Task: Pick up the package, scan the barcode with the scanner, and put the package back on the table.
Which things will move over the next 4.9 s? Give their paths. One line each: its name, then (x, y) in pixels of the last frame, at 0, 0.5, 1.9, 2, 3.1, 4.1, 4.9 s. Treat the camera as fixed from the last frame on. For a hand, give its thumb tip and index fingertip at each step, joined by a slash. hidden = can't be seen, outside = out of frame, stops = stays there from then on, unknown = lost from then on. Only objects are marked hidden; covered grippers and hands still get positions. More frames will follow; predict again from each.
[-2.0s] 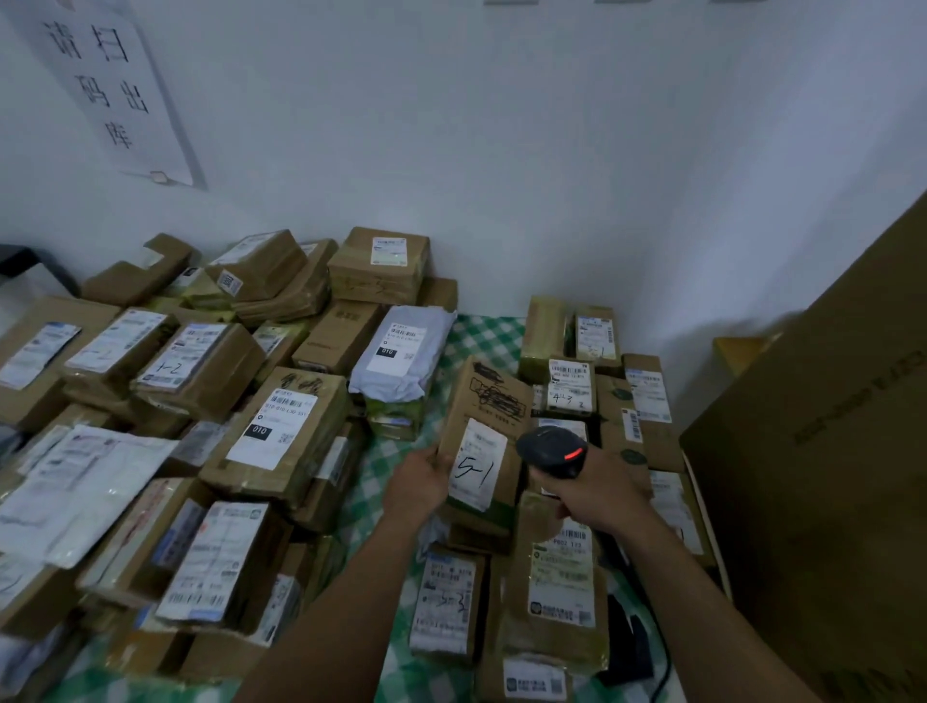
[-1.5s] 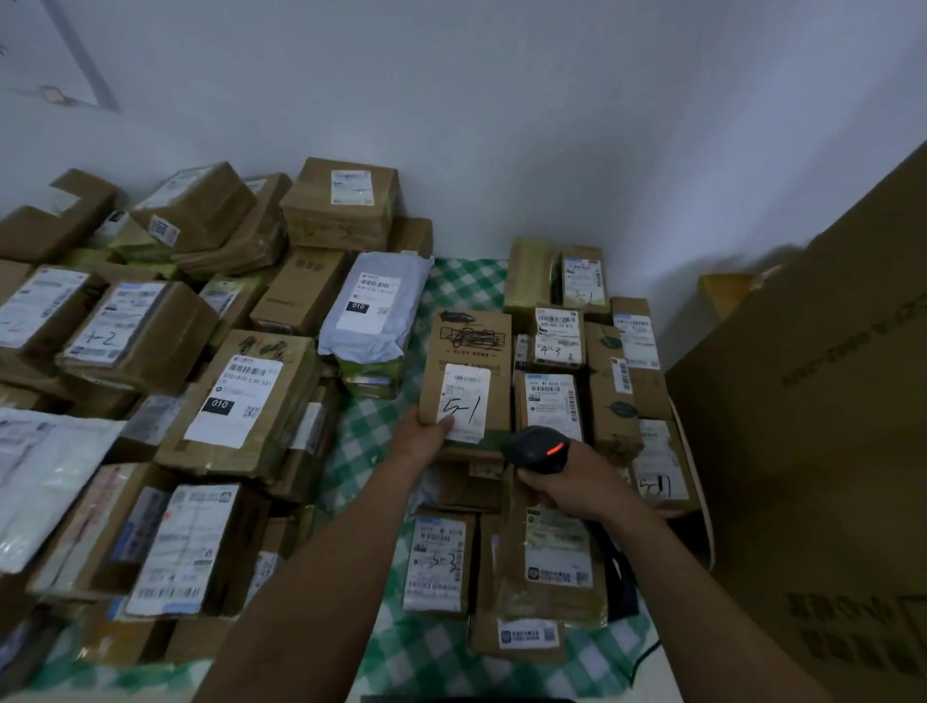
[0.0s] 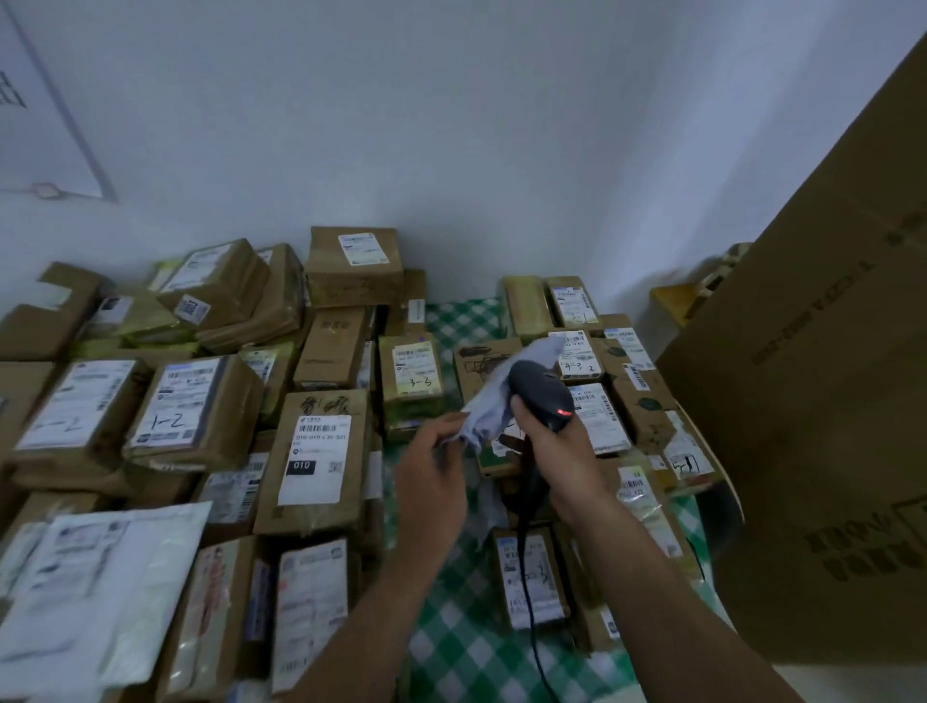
black barcode scanner: (542, 394) (570, 426) (477, 408) (478, 405) (510, 363) (512, 360) (568, 386)
grey plastic mailer: (500, 394) (499, 443) (414, 368) (413, 366) (462, 297) (454, 326) (454, 326)
yellow-taped box marked 3-3: (411, 371) (411, 371) (411, 371) (411, 371) (411, 371) (412, 356) (490, 393)
left hand: (454, 434)/(468, 423) (464, 475)/(454, 453) (408, 397)/(384, 379) (408, 396)/(385, 377) (455, 304)/(446, 295) (460, 366)/(409, 324) (538, 442)/(468, 364)
right hand: (508, 393)/(516, 387) (529, 449)/(541, 432) (455, 430)/(458, 422) (454, 427)/(458, 415) (492, 369)/(497, 368) (489, 366)/(497, 363) (513, 407)/(539, 379)

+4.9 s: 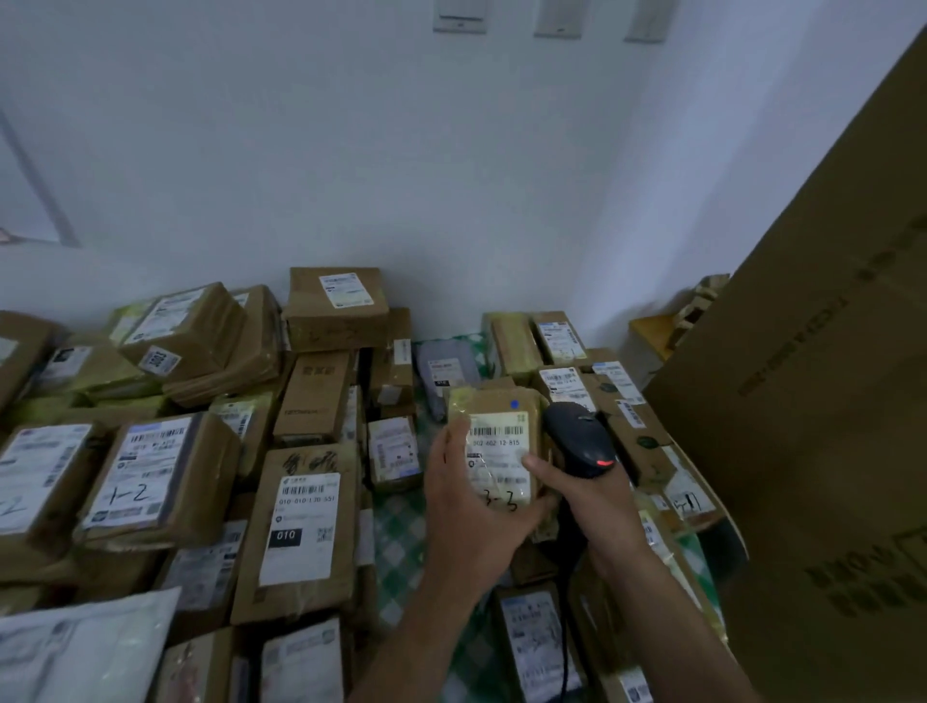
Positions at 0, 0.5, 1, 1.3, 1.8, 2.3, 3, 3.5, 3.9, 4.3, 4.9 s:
black barcode scanner: (579, 438) (609, 443) (545, 450) (537, 451) (528, 440) (501, 393) (496, 402) (495, 403) (485, 406) (494, 411) (583, 379)
yellow-taped box marked 3-3: (495, 446) (521, 473) (459, 413) (451, 415) (445, 405) (443, 324) (468, 355) stops
long narrow cardboard box: (392, 357) (392, 357) (392, 357) (392, 357) (392, 357) (392, 357) (392, 357) (392, 357) (393, 343) (411, 346) (526, 344)
left hand: (553, 501)/(471, 416) (514, 487)/(471, 432) (486, 435)/(412, 384) (477, 437)/(403, 388) (463, 426)/(395, 383) (451, 326)/(406, 297) (468, 358)/(458, 355) (471, 351)/(465, 348) (419, 375)/(397, 347) (428, 393)/(400, 352) (545, 424)/(499, 375)
right hand: (524, 464)/(546, 429) (557, 471)/(572, 437) (517, 476)/(527, 450) (511, 474)/(519, 451) (504, 461)/(508, 439) (481, 401)/(486, 399) (480, 410)/(487, 402) (479, 411)/(485, 405) (467, 417)/(474, 412) (475, 422)/(480, 421) (545, 384)/(561, 371)

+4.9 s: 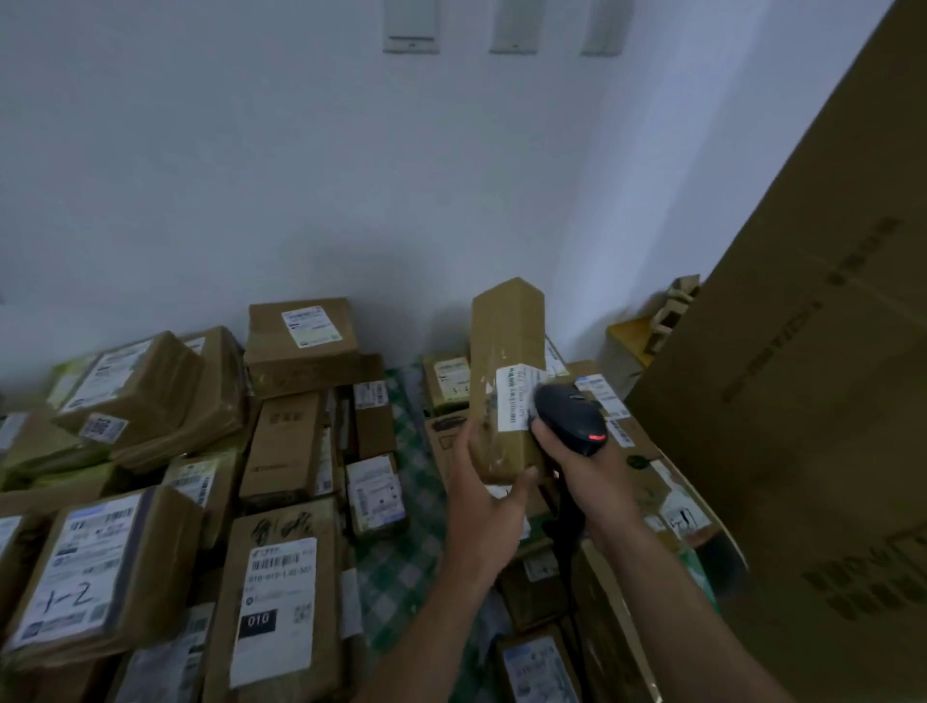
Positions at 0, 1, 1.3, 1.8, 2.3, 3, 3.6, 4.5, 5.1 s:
black barcode scanner: (571, 416) (532, 470) (515, 487) (530, 496) (571, 562) (584, 647) (545, 666) (577, 697) (586, 622)
long narrow cardboard box: (507, 380) (440, 393) (420, 400) (423, 440) (531, 670) outside outside stops
left hand: (535, 468)/(481, 416) (414, 451)/(377, 388) (401, 450)/(348, 392) (407, 470)/(365, 417) (520, 606)/(516, 603) outside/(536, 666) outside/(476, 658) outside/(395, 694) outside/(444, 661)
right hand: (531, 426)/(546, 406) (509, 503)/(530, 467) (495, 526)/(516, 473) (512, 537)/(534, 486) (542, 613)/(561, 549) (573, 699)/(580, 658) outside/(529, 675) outside/(543, 666) (530, 694)/(537, 631)

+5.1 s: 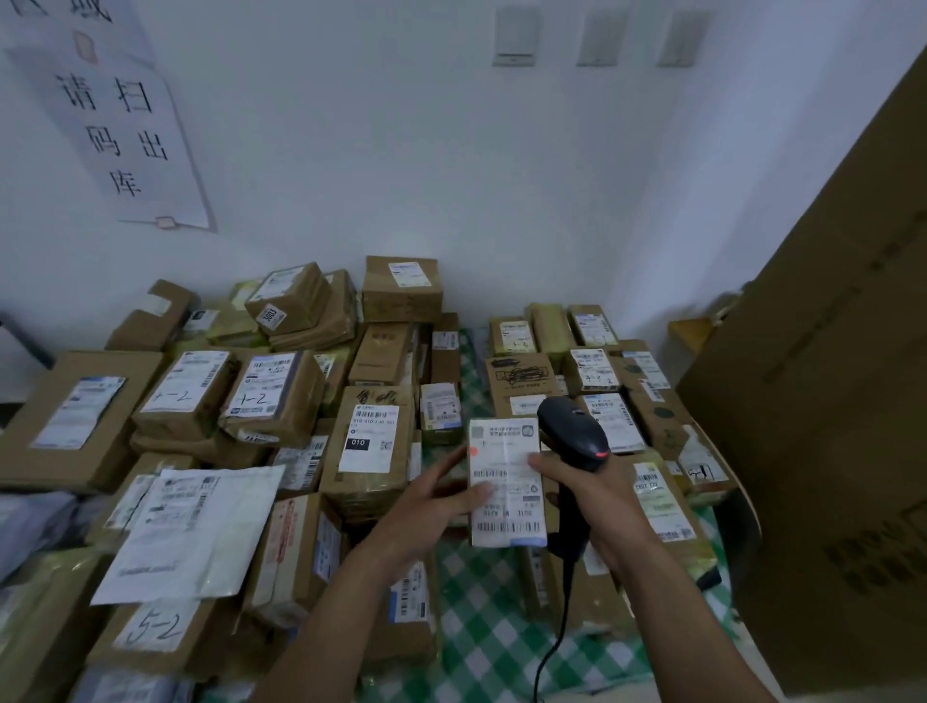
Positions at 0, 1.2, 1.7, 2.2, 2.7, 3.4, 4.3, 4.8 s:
black barcode scanner: (574, 432) (499, 458) (531, 466) (566, 526) (560, 523) (502, 541) (589, 464) (547, 483)
small box with full white label: (507, 483) (392, 386) (429, 422) (504, 545) (509, 554) (487, 577) stops
brown box with blue-white barcode sticker: (403, 609) (403, 609) (403, 609) (403, 609) (403, 609) (392, 599) (498, 485) (456, 430)
left hand: (497, 494)/(478, 449) (417, 410)/(361, 365) (448, 438)/(430, 414) (498, 556)/(493, 536) (501, 566)/(499, 548) (433, 587)/(410, 529) (487, 497)/(457, 456) (440, 433)/(431, 399)
right hand: (530, 464)/(541, 437) (481, 482)/(491, 453) (511, 496)/(519, 478) (541, 546)/(564, 529) (538, 540)/(556, 524) (482, 568)/(490, 559) (531, 480)/(549, 464) (519, 503)/(537, 478)

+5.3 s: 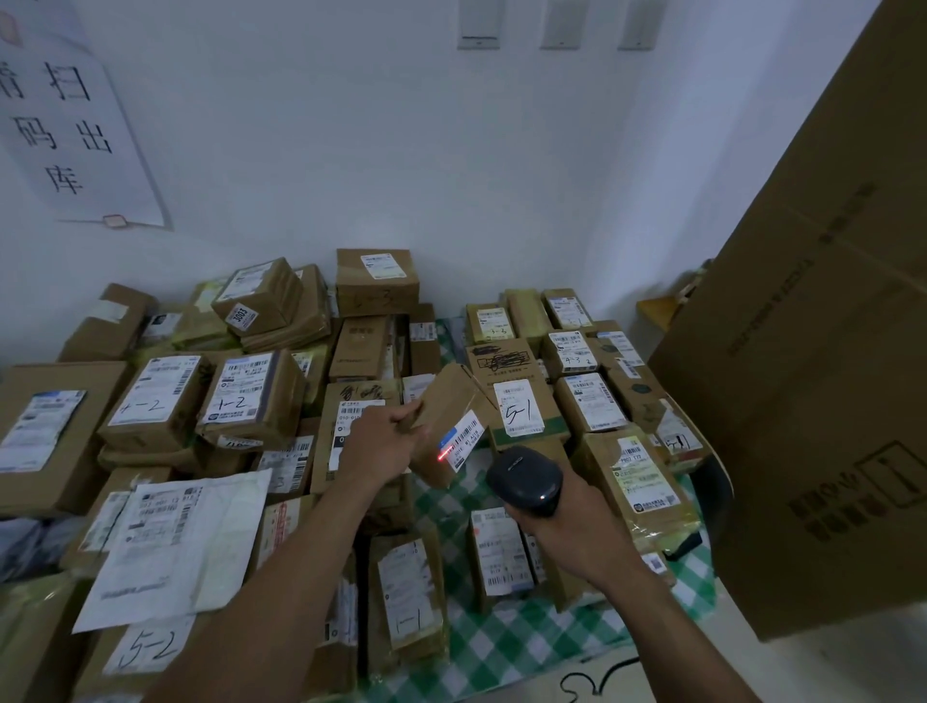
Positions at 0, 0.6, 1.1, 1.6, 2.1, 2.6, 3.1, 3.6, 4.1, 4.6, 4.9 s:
black barcode scanner: (524, 480) (546, 475) (557, 513) (514, 535) (514, 531) (540, 475) (570, 451) (532, 472) (525, 470) (533, 469) (528, 496)
brown box with blue-white barcode sticker: (448, 423) (461, 439) (508, 545) stops
tape-wrapped box marked 1-1: (406, 597) (406, 597) (406, 597) (406, 583) (424, 582) (461, 514) (491, 503) (462, 441) (461, 444) (443, 456) (439, 521)
left hand: (431, 426)/(420, 394) (440, 451)/(421, 420) (499, 559)/(491, 533) (452, 595)/(408, 554) (468, 589)/(414, 542) (509, 551)/(438, 467) (467, 500)/(442, 453) (464, 457)/(395, 403) (463, 468)/(403, 406) (452, 474)/(398, 413) (440, 522)/(393, 459)
right hand: (505, 506)/(521, 474) (523, 504)/(540, 478) (534, 536)/(550, 515) (500, 562)/(507, 542) (493, 555)/(504, 543) (491, 509)/(516, 469) (526, 487)/(546, 448) (509, 497)/(520, 473) (505, 494)/(513, 466) (512, 494)/(520, 472) (512, 522)/(518, 497)

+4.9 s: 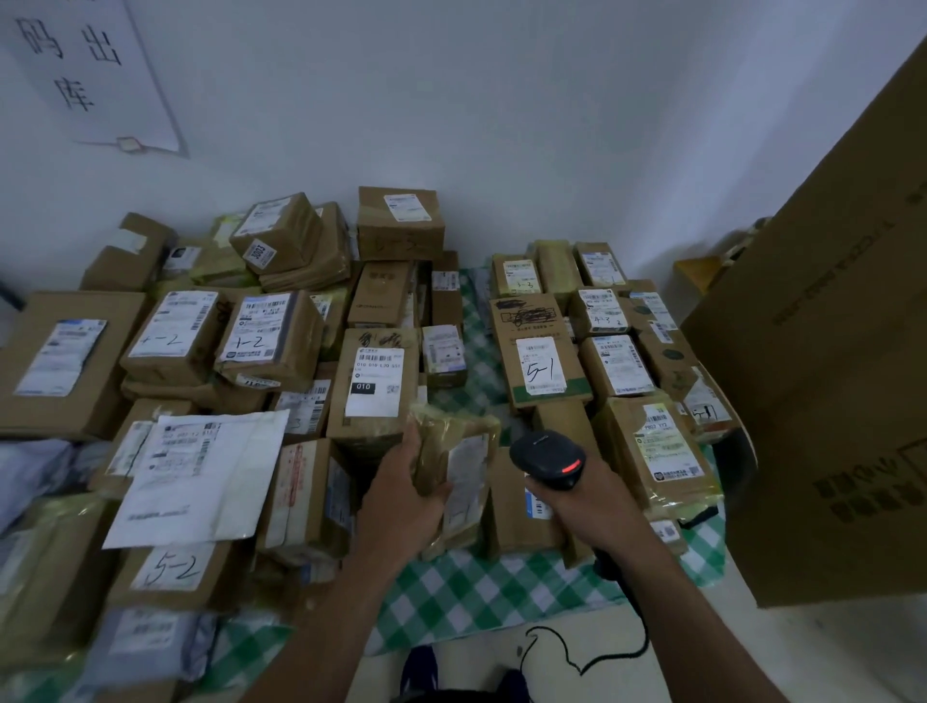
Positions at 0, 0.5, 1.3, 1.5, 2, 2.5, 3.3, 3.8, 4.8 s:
black barcode scanner: (547, 458) (557, 413) (539, 373) (539, 376) (542, 384) (554, 373) (621, 427) (581, 423) (520, 387)
tape-wrapped box marked 1-1: (455, 478) (469, 378) (488, 428) (488, 430) (484, 443) stops
small yellow-taped box with white label: (443, 352) (443, 352) (443, 352) (443, 352) (445, 338) (468, 311) (515, 410) (505, 410) (476, 356)
left hand: (454, 476)/(410, 410) (470, 384)/(413, 336) (477, 417)/(479, 402) (480, 427)/(469, 401) (469, 362)/(428, 343) (490, 346)/(433, 319) (510, 469)/(495, 391) (486, 423)/(477, 382) (468, 384)/(445, 337)
right hand: (528, 482)/(537, 458) (531, 429)/(548, 411) (516, 384)/(534, 374) (516, 384)/(532, 377) (526, 390)/(537, 377) (539, 382)/(543, 372) (584, 428)/(608, 414) (545, 436)/(569, 413) (496, 409)/(513, 387)

